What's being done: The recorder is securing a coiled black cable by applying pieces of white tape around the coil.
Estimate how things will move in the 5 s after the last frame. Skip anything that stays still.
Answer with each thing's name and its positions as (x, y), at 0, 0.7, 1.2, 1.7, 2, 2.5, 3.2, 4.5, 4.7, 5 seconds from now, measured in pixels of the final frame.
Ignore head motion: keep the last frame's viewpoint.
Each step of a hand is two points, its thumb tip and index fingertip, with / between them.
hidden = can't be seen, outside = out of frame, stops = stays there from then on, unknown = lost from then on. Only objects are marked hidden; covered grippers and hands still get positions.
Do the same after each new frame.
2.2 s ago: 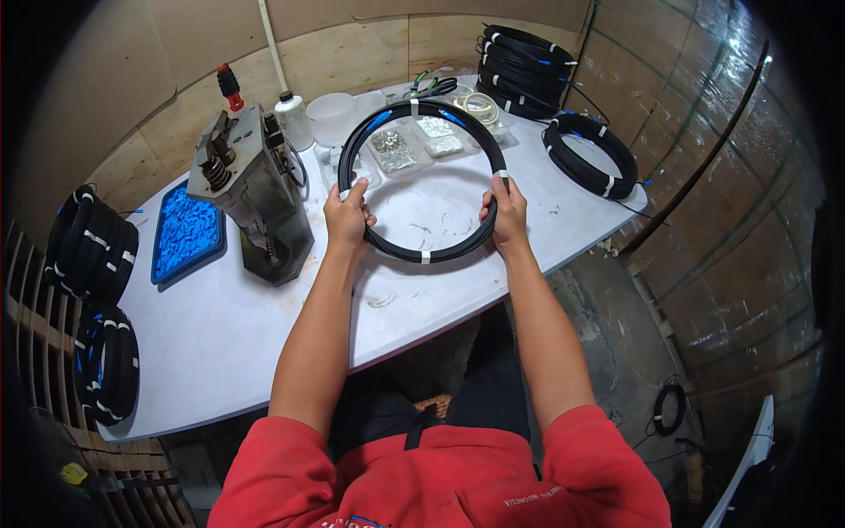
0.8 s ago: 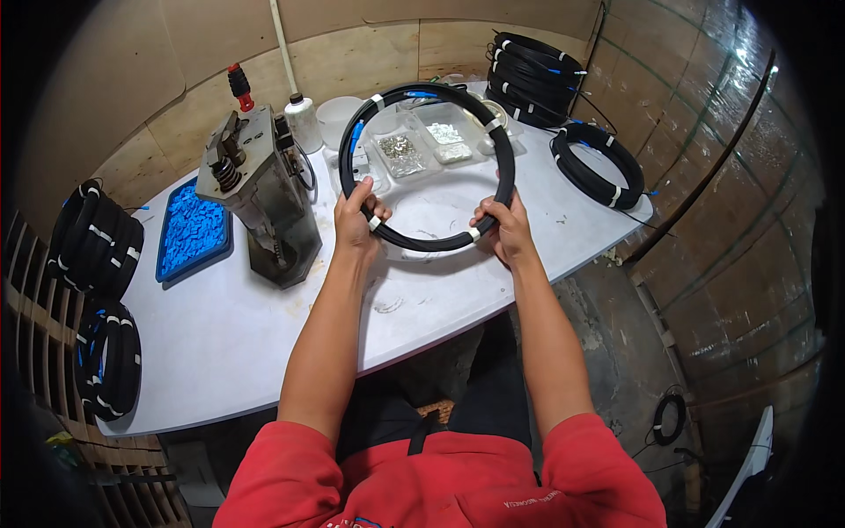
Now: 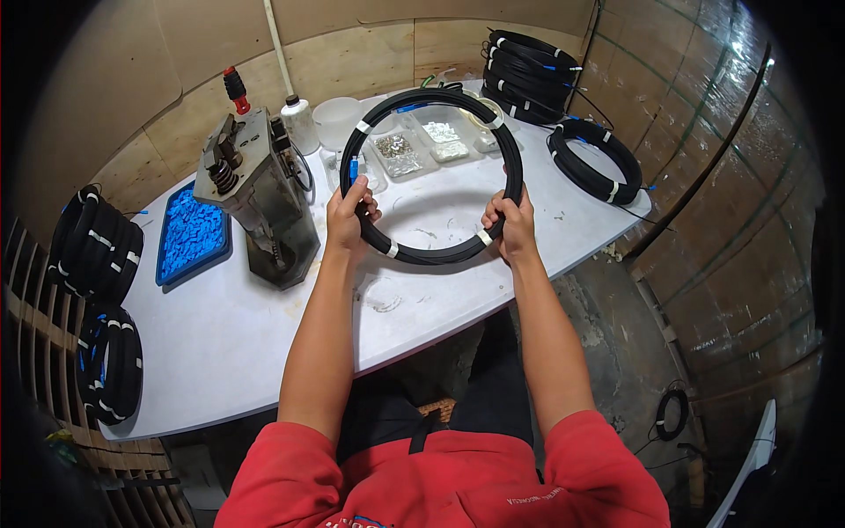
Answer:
black cable coil with white tape: (432, 177) (432, 187) (432, 188) (431, 192) (432, 190) (435, 189) (416, 182) (423, 182) stops
left hand: (363, 176)/(363, 186) (367, 180)/(364, 194) (367, 182)/(362, 197) (364, 186)/(369, 197) (366, 183)/(362, 197) (348, 174)/(365, 191) (357, 186)/(351, 199) (351, 175)/(359, 190) stops
right hand: (495, 200)/(501, 170) (503, 188)/(501, 190) (503, 188)/(499, 195) (518, 184)/(498, 195) (515, 184)/(499, 194) (518, 184)/(506, 194) (490, 191)/(485, 189) (508, 182)/(494, 188) (506, 183)/(491, 191) (505, 183)/(487, 194)

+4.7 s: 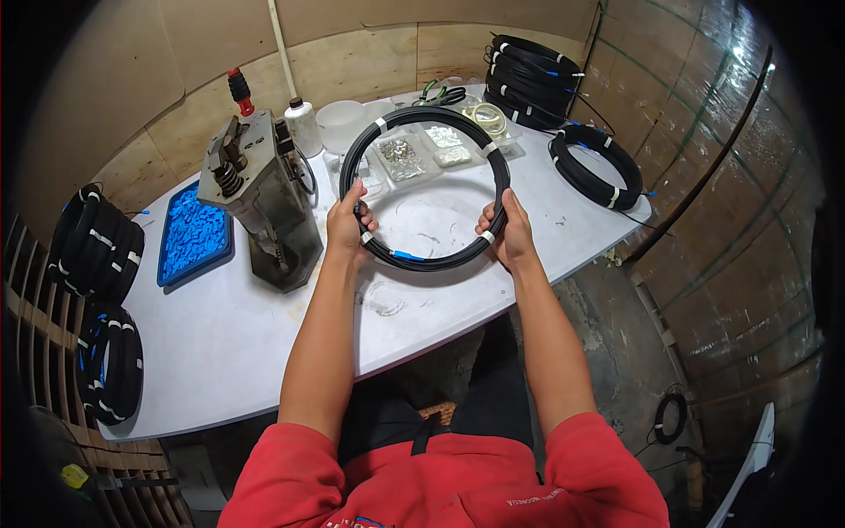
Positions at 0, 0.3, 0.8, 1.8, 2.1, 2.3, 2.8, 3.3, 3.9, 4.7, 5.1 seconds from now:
black cable coil with white tape: (425, 189) (424, 192) (436, 196) (433, 196) (432, 195) (431, 196) (430, 197) (438, 196) (438, 165) (435, 198) (433, 210)
left hand: (357, 181)/(363, 194) (356, 185)/(363, 196) (370, 190)/(377, 203) (366, 188)/(375, 199) (365, 188)/(373, 199) (365, 188)/(373, 200) (363, 188)/(372, 200) (347, 179)/(359, 167) (345, 172)/(349, 195) (359, 181)/(369, 189) (363, 190)/(371, 201)
right hand: (509, 188)/(494, 196) (507, 188)/(490, 199) (523, 187)/(504, 209) (513, 187)/(498, 202) (513, 188)/(496, 199) (512, 188)/(495, 198) (509, 189)/(494, 200) (526, 196)/(518, 173) (522, 160)/(524, 174) (527, 187)/(499, 196) (511, 195)/(496, 208)

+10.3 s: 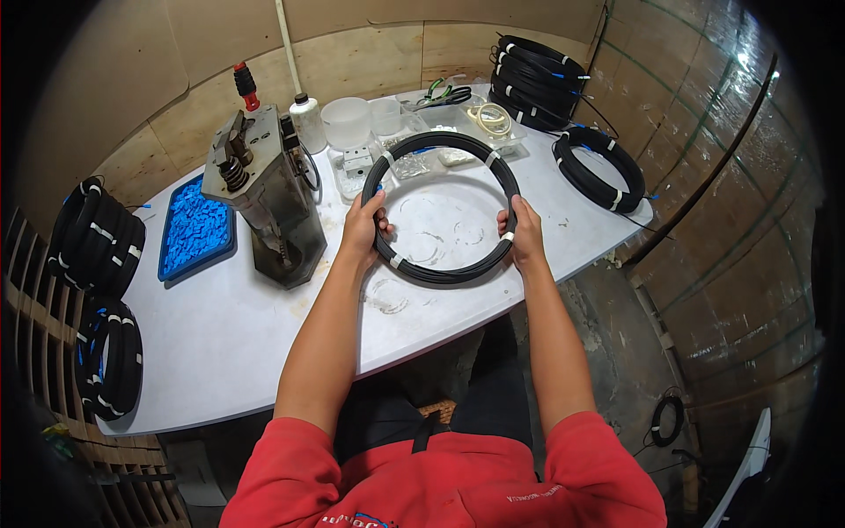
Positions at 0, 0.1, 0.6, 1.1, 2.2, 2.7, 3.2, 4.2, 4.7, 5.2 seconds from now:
black cable coil with white tape: (441, 207) (441, 207) (441, 208) (440, 207) (441, 209) (441, 206) (447, 202) (449, 171) (446, 179) (440, 189)
left hand: (383, 192)/(382, 196) (382, 192)/(381, 196) (382, 192)/(382, 197) (381, 191)/(380, 196) (381, 192)/(380, 197) (378, 189)/(378, 194) (362, 178)/(371, 169) (378, 189)/(369, 220) (356, 173)/(377, 186) (350, 174)/(372, 189)

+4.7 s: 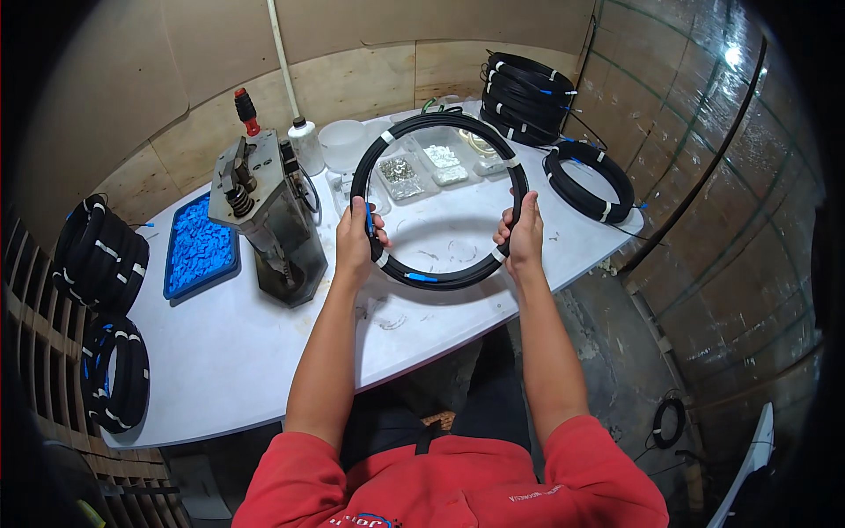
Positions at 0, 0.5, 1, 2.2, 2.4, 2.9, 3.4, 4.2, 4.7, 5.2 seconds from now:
black cable coil with white tape: (440, 201) (434, 210) (437, 223) (438, 234) (435, 238) (446, 203) (436, 213) (444, 215) (431, 213) (434, 207)
left hand: (354, 197)/(374, 209) (348, 198)/(369, 211) (357, 205)/(373, 223) (360, 217)/(365, 199) (345, 211)/(364, 216) (369, 203)/(367, 236) (351, 200)/(367, 220) (381, 200)/(378, 204) (350, 203)/(351, 199) (356, 206)/(357, 229)
right hand: (535, 192)/(511, 194) (528, 201)/(505, 202) (524, 217)/(502, 219) (517, 219)/(509, 206) (525, 231)/(516, 195) (521, 202)/(516, 211) (510, 209)/(502, 206) (521, 166)/(501, 171) (517, 194)/(523, 179) (508, 213)/(506, 212)

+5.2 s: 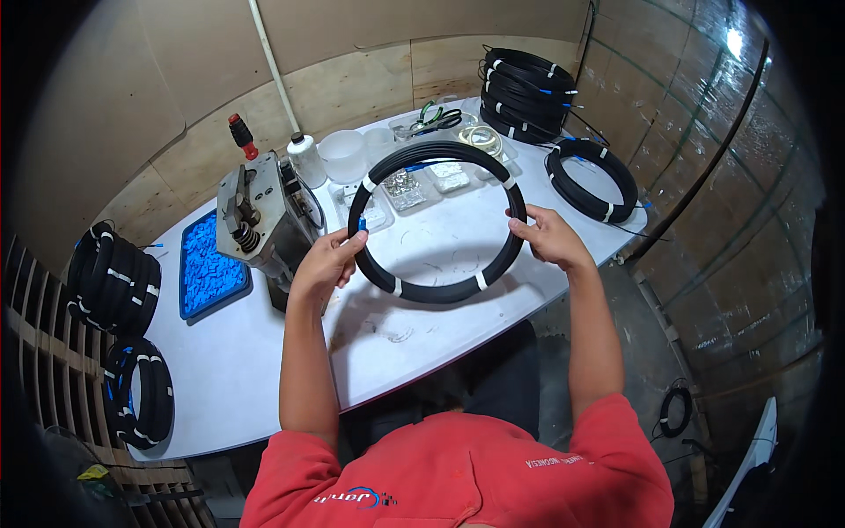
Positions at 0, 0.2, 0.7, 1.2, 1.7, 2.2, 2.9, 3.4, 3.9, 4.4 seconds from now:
black cable coil with white tape: (437, 222) (442, 224) (439, 230) (439, 234) (438, 235) (436, 205) (436, 236) (441, 241) (439, 247) (439, 213)
left hand: (360, 226)/(363, 247) (373, 232)/(368, 251) (370, 228)/(366, 246) (375, 235)/(376, 228) (365, 243)/(354, 215) (362, 235)/(358, 219) (350, 218)/(368, 227) (354, 219)/(372, 227) (337, 224)/(357, 210) (331, 230)/(361, 234)
right hand: (510, 224)/(509, 220) (513, 210)/(510, 215) (517, 199)/(503, 211) (519, 203)/(504, 216) (525, 205)/(512, 208) (518, 221)/(515, 215) (516, 206)/(510, 213) (528, 212)/(520, 199) (532, 209)/(521, 188) (508, 227)/(505, 220)

